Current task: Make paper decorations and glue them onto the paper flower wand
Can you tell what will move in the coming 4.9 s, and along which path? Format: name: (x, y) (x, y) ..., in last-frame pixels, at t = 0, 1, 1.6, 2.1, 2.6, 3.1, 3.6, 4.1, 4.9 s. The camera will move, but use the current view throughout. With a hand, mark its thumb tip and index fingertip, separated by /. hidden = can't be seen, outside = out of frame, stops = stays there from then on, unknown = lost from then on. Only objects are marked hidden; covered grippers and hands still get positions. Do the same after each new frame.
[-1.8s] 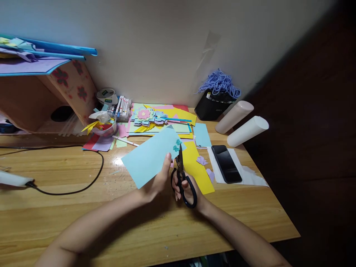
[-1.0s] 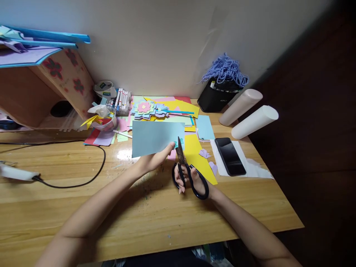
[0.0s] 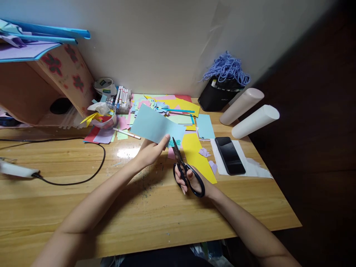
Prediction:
light blue paper sheet: (156, 126) (161, 126) (156, 137) (156, 142) (157, 145) (158, 148) (159, 131) (168, 122) (175, 130)
left hand: (169, 135)/(163, 151) (167, 133)/(164, 141) (173, 139)/(174, 144) (175, 144)/(178, 156) unknown
right hand: (191, 172)/(179, 176) (188, 176)/(180, 179) (193, 169)/(178, 173) (194, 169)/(177, 173) (193, 170)/(176, 174) (191, 173)/(175, 174) (187, 175)/(177, 175) (185, 181)/(177, 178) (187, 183)/(175, 181)

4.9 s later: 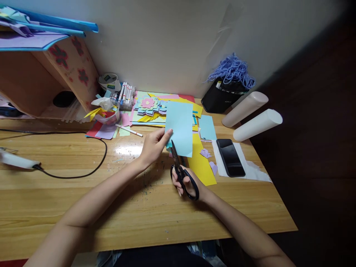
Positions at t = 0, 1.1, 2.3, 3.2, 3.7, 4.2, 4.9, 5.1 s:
light blue paper sheet: (180, 128) (178, 125) (176, 148) (176, 129) (179, 134) (179, 147) (188, 138) (187, 140)
left hand: (172, 132)/(163, 143) (170, 132)/(163, 144) (174, 138)/(158, 141) (172, 133)/(164, 139) (172, 133)/(161, 139) (174, 138)/(163, 143) (176, 140)/(170, 146) (177, 139)/(171, 145)
right hand: (189, 181)/(176, 179) (187, 177)/(178, 176) (184, 184)/(177, 185) (195, 174)/(178, 178) (191, 178)/(179, 179) (186, 183)/(178, 185) (190, 169)/(179, 173) (189, 170)/(178, 175)

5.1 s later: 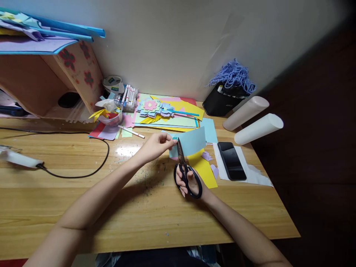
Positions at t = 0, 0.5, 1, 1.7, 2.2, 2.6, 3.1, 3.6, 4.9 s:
light blue paper sheet: (189, 142) (183, 152) (174, 153) (181, 154) (180, 154) (189, 150) (189, 143) (189, 144) (186, 144)
small teal paper flower cutout: (176, 139) (175, 137) (174, 138) (174, 140) (174, 140) (177, 143) (181, 144) (182, 145) (179, 144)
left hand: (179, 141)/(173, 147) (176, 138)/(172, 142) (173, 137)/(170, 141) (173, 139)/(171, 142) (173, 139)/(171, 142) (175, 142)/(173, 145) (181, 146)/(177, 148) (181, 147)/(178, 150) (176, 145)/(174, 147)
right hand: (190, 173)/(180, 177) (190, 176)/(180, 178) (187, 177)/(180, 179) (191, 178)/(179, 180) (187, 177)/(179, 179) (193, 177)/(180, 179) (197, 177)/(180, 178) (198, 178)/(179, 178) (191, 177)/(182, 177)

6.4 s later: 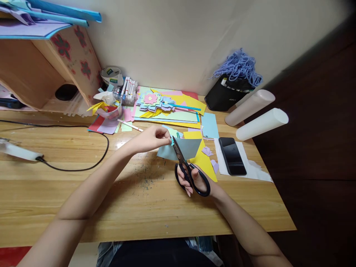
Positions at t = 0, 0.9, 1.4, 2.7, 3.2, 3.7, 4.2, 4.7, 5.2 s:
light blue paper sheet: (183, 149) (183, 151) (172, 150) (170, 150) (188, 150) (190, 150) (184, 152) (177, 146) (164, 135)
black scissors: (186, 167) (186, 167) (185, 166) (185, 168) (186, 166) (186, 166) (185, 166) (185, 166) (197, 153)
right hand: (196, 172)/(182, 178) (194, 172)/(181, 178) (194, 170)/(181, 177) (192, 173)/(183, 178) (198, 172)/(182, 176) (198, 172)/(182, 176) (194, 173)/(182, 176) (194, 175)/(183, 177) (190, 150)/(185, 159)

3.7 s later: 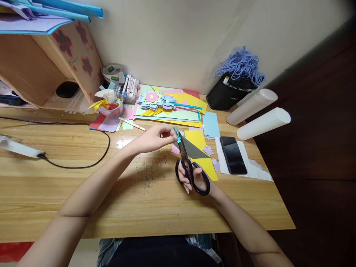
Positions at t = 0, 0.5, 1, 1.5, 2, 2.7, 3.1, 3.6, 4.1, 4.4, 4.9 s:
light blue paper sheet: (192, 148) (186, 150) (179, 144) (166, 132) stops
black scissors: (187, 165) (186, 164) (187, 165) (198, 151) (197, 150) (202, 142) (203, 142) stops
small teal paper flower cutout: (179, 139) (177, 140) (175, 137) (178, 138) (184, 154) (183, 145) (185, 143) (189, 148) (191, 149) stops
left hand: (177, 140)/(173, 143) (176, 139)/(171, 143) (172, 136)/(170, 140) (177, 138)/(174, 143) (180, 153)/(180, 157) (183, 143)/(179, 150) (185, 143)/(183, 149) (190, 148)/(187, 154) (192, 148)/(189, 151) stops
right hand: (199, 171)/(183, 174) (196, 172)/(183, 175) (195, 173)/(184, 175) (191, 149)/(186, 157) (184, 152)/(184, 155) (197, 145)/(199, 147) (199, 146)/(198, 140) (194, 153)/(191, 150) (195, 153)/(193, 151) (194, 154)/(192, 153) (196, 153)/(195, 152)

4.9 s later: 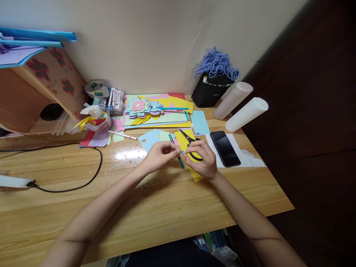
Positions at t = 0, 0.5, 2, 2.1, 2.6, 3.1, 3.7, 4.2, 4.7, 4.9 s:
small teal paper flower cutout: (182, 152) (185, 153) (184, 153) (184, 153) (182, 156) (181, 152) (174, 146) (132, 150) (106, 165) (105, 167)
paper flower wand: (147, 108) (147, 108) (147, 108) (147, 108) (147, 108) (147, 108) (147, 108) (146, 110) (136, 121) (133, 142)
left hand: (182, 151)/(180, 154) (185, 155)/(182, 155) (183, 152)/(182, 156) (183, 153)/(182, 156) (179, 157)/(180, 159) (183, 157)/(180, 159) (173, 148)/(172, 152) (133, 152)/(131, 157) (105, 166)/(107, 172) (105, 169)/(107, 174)
right hand: (187, 154)/(185, 154) (186, 153)/(186, 153) (188, 156)/(187, 152) (188, 156)/(187, 153) (185, 155)/(185, 154) (182, 150)/(185, 152) (185, 138)/(181, 141) (164, 113)/(164, 111) (159, 142)/(156, 137) (150, 168)/(149, 158)

